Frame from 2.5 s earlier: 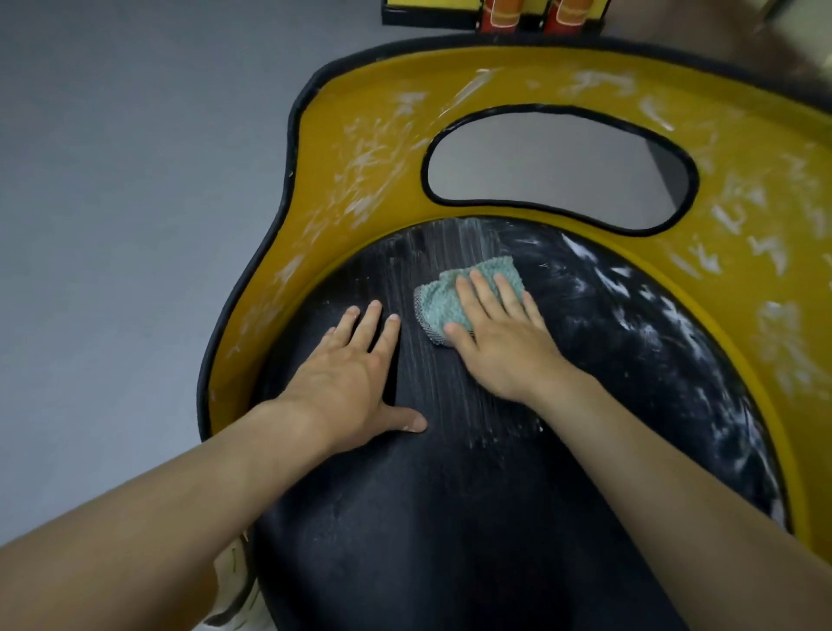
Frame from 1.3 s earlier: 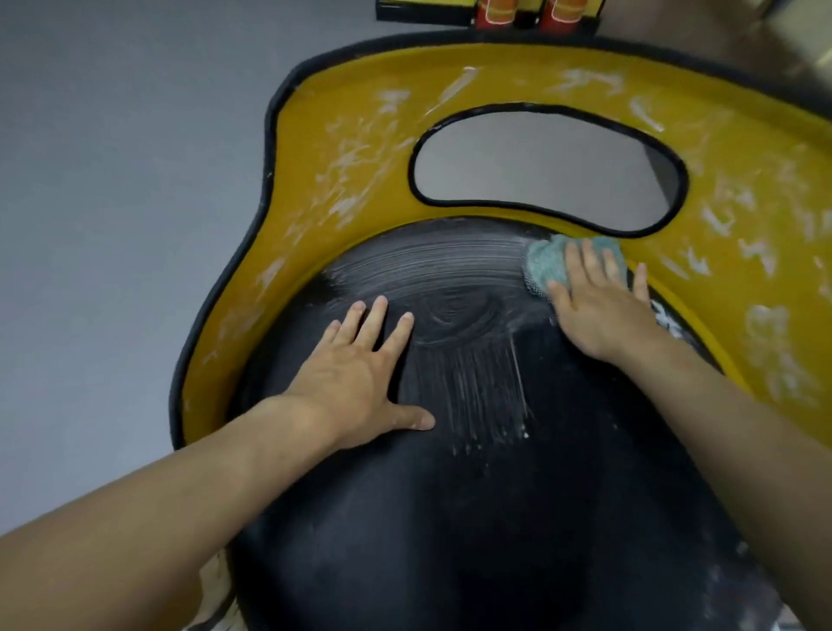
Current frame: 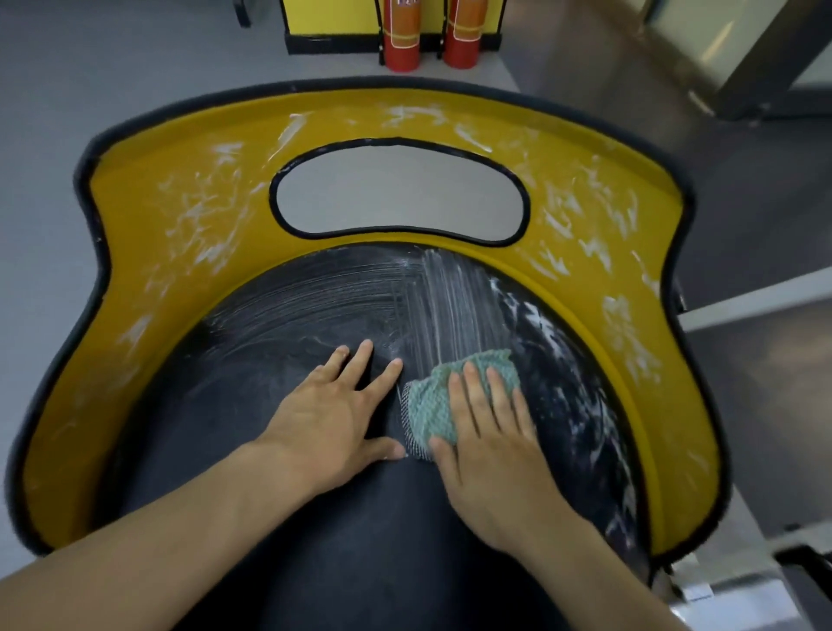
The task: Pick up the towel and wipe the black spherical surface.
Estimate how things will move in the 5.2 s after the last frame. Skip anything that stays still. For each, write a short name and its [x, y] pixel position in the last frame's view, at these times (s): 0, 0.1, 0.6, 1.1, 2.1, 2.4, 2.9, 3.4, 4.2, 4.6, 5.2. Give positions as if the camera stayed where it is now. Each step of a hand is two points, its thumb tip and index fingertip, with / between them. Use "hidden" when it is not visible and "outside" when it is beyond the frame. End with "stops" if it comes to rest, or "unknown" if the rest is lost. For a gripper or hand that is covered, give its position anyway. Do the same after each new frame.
small teal cloth with mesh backing: [462, 402] [459, 377] [444, 300] [437, 296] [355, 268] [375, 415] [378, 286] [454, 325] [455, 287] [486, 430] [505, 488]
left hand: [416, 439]/[405, 343] [428, 434]/[411, 334] [416, 432]/[392, 329] [416, 428]/[392, 329] [349, 452]/[315, 343] [324, 459]/[288, 349] [372, 437]/[343, 332] [427, 425]/[393, 322] [423, 433]/[392, 337] [423, 454]/[398, 348] [421, 471]/[404, 358]
right hand: [438, 432]/[459, 369] [434, 397]/[456, 341] [423, 320]/[442, 277] [416, 310]/[436, 269] [331, 286]/[351, 247] [358, 454]/[372, 384] [358, 306]/[373, 264] [435, 340]/[456, 293] [429, 305]/[453, 267] [463, 460]/[486, 395] [473, 528]/[500, 461]

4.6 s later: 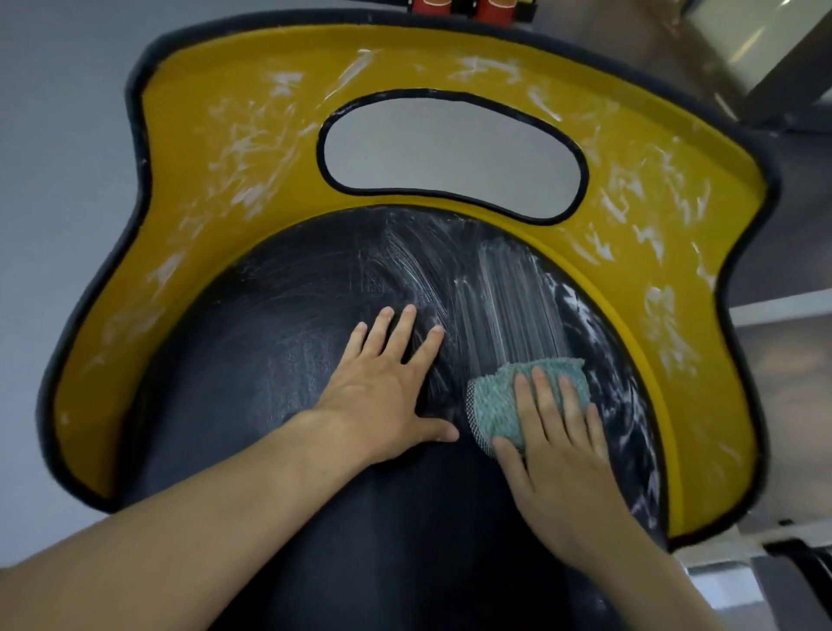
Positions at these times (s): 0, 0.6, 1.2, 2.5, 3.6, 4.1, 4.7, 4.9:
small teal cloth with mesh backing: [526, 405] [538, 463] [543, 417] [520, 317] [551, 453] [554, 326] [516, 294] [524, 297]
left hand: [460, 423]/[440, 315] [458, 440]/[447, 326] [457, 443]/[448, 327] [464, 443]/[453, 325] [468, 443]/[455, 324] [471, 444]/[462, 327] stops
right hand: [504, 432]/[526, 371] [506, 498]/[532, 437] [510, 461]/[534, 402] [490, 341]/[519, 290] [512, 477]/[545, 427] [520, 406]/[557, 351] [508, 281]/[523, 264] [511, 279]/[516, 240]

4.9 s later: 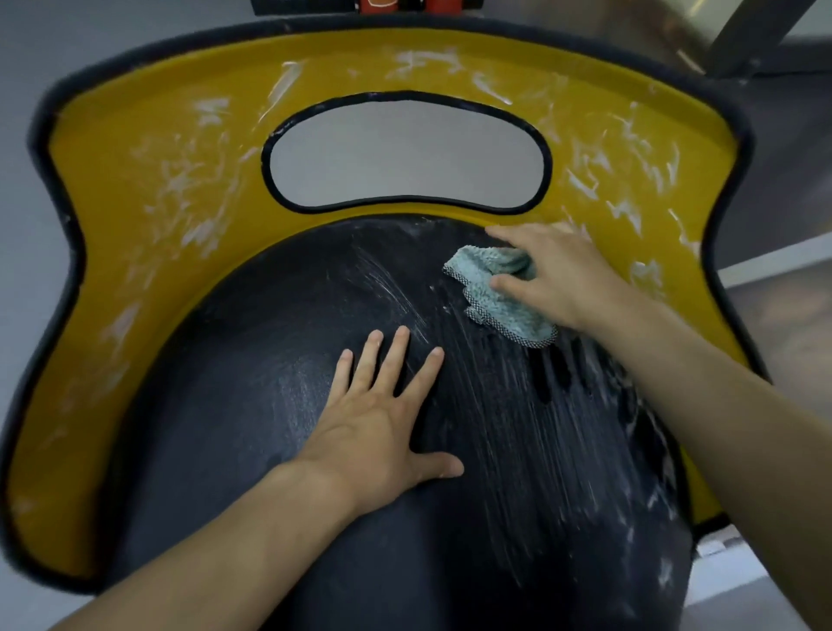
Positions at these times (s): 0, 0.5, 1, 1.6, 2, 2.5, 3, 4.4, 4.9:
small teal cloth with mesh backing: [503, 293] [528, 313] [529, 443] [504, 306] [521, 507] [482, 265] [542, 503] [542, 288] [605, 462]
left hand: [463, 459]/[439, 338] [464, 457]/[438, 337] [465, 458]/[439, 339] [461, 478]/[439, 354] [457, 477]/[434, 356] [458, 479]/[434, 356] [460, 477]/[433, 352] [495, 496]/[475, 359] [501, 496]/[479, 358]
right hand: [486, 276]/[486, 235] [548, 306]/[530, 281] [520, 457]/[529, 391] [494, 322]/[513, 272] [522, 525]/[531, 461] [477, 273]/[495, 231] [540, 539]/[560, 465] [545, 298]/[569, 265] [610, 493]/[645, 431]

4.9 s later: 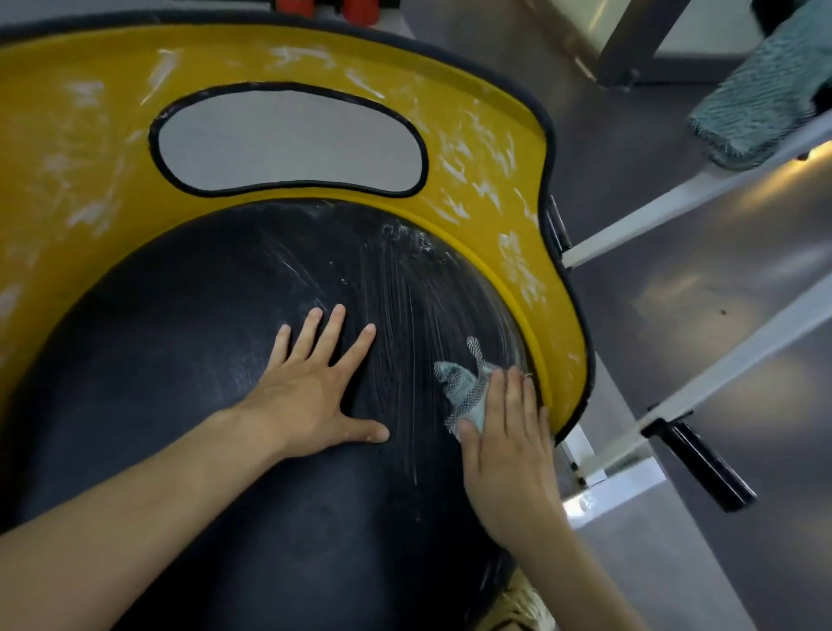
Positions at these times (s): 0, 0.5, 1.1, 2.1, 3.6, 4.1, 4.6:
small teal cloth with mesh backing: [473, 396] [443, 270] [465, 450] [428, 305] [406, 543] [375, 585] [449, 425]
left hand: [390, 432]/[371, 319] [388, 432]/[371, 320] [410, 493]/[404, 385] [387, 516]/[361, 389] [361, 539]/[337, 406] [367, 545]/[350, 404] [360, 547]/[346, 406]
right hand: [474, 418]/[506, 368] [442, 278]/[465, 249] [459, 481]/[491, 424] [430, 319]/[454, 282] [414, 591]/[429, 507] [374, 630]/[397, 552] [453, 453]/[471, 396]

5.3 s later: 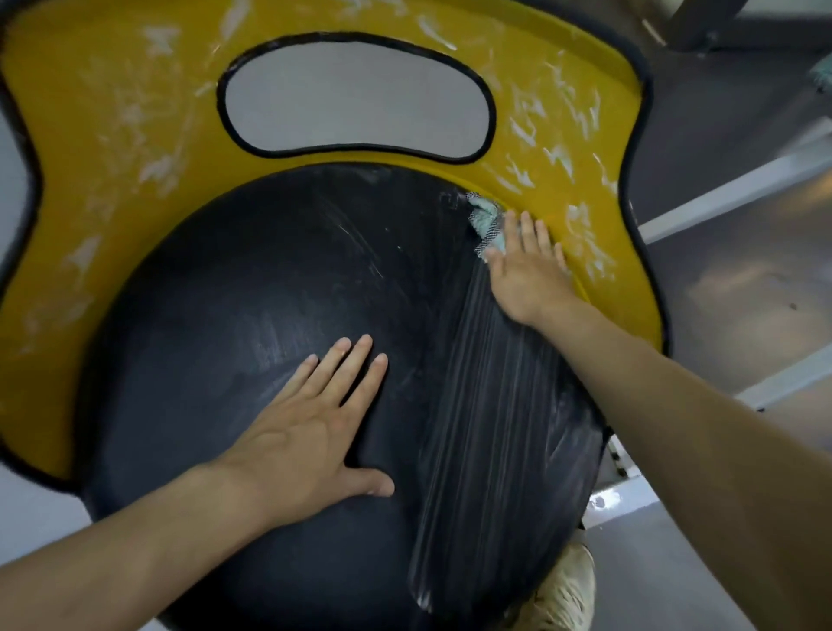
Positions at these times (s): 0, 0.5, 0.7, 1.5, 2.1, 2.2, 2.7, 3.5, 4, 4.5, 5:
small teal cloth with mesh backing: [493, 230] [519, 380] [506, 279] [478, 213] [287, 184] [290, 186] [530, 276] [466, 410] [437, 418] [455, 419] [469, 309]
left hand: [401, 474]/[382, 343] [406, 462]/[381, 334] [404, 469]/[381, 345] [378, 423]/[354, 305] [306, 395]/[272, 294] [312, 393]/[275, 292] [342, 396]/[304, 294] [371, 433]/[362, 333] [360, 484]/[360, 390] [335, 587]/[335, 458] [357, 549]/[339, 441]
right hand: [493, 245]/[514, 213] [516, 413]/[544, 371] [506, 300]/[532, 264] [482, 227]/[499, 201] [265, 196]/[292, 163] [278, 196]/[293, 160] [530, 300]/[549, 267] [476, 460]/[488, 395] [453, 461]/[467, 398] [478, 466]/[488, 399] [480, 338]/[497, 293]

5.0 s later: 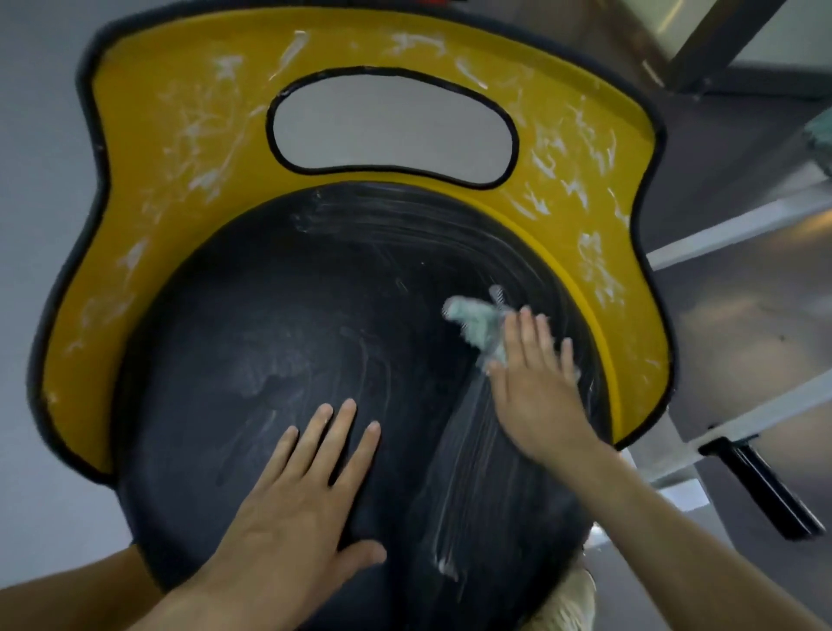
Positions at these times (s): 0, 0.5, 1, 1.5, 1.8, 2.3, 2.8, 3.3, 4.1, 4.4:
small teal cloth with mesh backing: [489, 329] [318, 202] [367, 197] [200, 258] [309, 199] [542, 286] [411, 528] [453, 433] [482, 449] [408, 532]
left hand: [382, 555]/[361, 450] [368, 469]/[368, 434] [246, 350]/[183, 282] [246, 344]/[185, 287] [247, 346]/[185, 288] [244, 345]/[186, 287] [253, 347]/[190, 296] [328, 439]/[302, 368] [390, 571]/[372, 483] [374, 556]/[371, 477]
right hand: [499, 357]/[515, 316] [315, 219]/[332, 184] [379, 209]/[388, 177] [200, 276]/[201, 236] [320, 211]/[320, 180] [541, 309]/[564, 286] [428, 551]/[443, 522] [483, 472]/[493, 412] [495, 505]/[509, 440] [436, 594]/[437, 508]

